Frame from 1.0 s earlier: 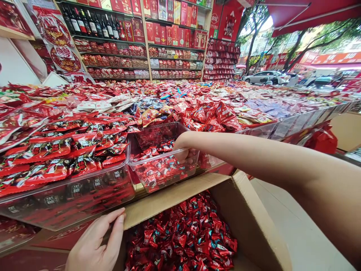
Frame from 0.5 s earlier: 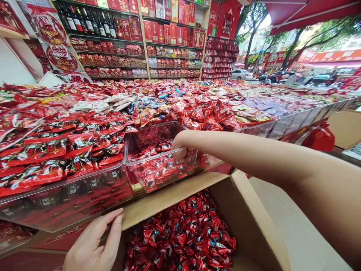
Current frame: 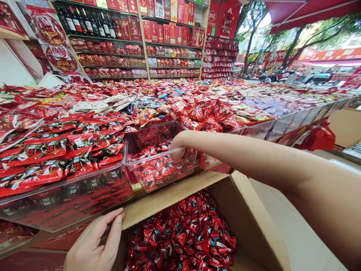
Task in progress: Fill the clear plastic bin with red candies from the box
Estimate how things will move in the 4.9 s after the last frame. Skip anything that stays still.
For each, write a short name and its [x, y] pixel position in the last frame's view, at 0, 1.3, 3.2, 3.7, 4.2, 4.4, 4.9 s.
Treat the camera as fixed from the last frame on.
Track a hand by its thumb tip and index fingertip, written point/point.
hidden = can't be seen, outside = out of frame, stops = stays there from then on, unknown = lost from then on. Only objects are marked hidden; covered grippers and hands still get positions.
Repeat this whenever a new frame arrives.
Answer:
left hand: [121, 223]/[121, 211] [131, 237]/[132, 226] unknown
right hand: [171, 160]/[175, 158] [179, 224]/[181, 214] [155, 141]/[152, 140] [161, 149]/[159, 148] [157, 139]/[155, 140] [146, 139]/[143, 142] outside/[178, 269]

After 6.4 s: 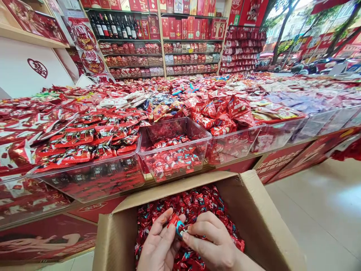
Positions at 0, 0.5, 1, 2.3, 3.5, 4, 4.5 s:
red wrapped candy with blue patch: [178, 226] [178, 223] [175, 202] hidden hidden hidden hidden
left hand: [175, 226]/[172, 211] [169, 217]/[166, 204] [137, 217]/[134, 202] [132, 210]/[134, 202] [140, 223]/[143, 211] [186, 233]/[185, 225] [191, 256]/[190, 249]
right hand: [190, 241]/[184, 237] [191, 240]/[184, 235] [193, 219]/[185, 212] [183, 145]/[184, 146] [194, 244]/[189, 247] [192, 224]/[191, 220] unknown

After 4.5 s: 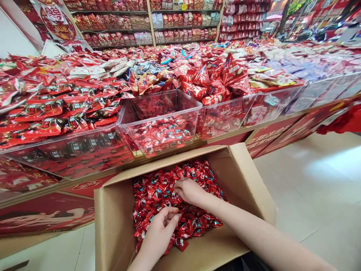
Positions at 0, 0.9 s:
left hand: [180, 217]/[179, 212] [158, 202]/[157, 193]

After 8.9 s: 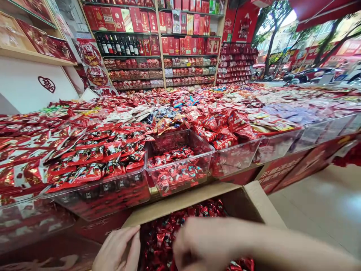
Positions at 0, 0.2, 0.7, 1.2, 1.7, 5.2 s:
red wrapped candy with blue patch: hidden hidden hidden [194, 261] [188, 254] hidden
right hand: [181, 267]/[178, 259] outside/[194, 266] outside/[194, 255] [201, 267]/[200, 267] [198, 259]/[192, 259] unknown

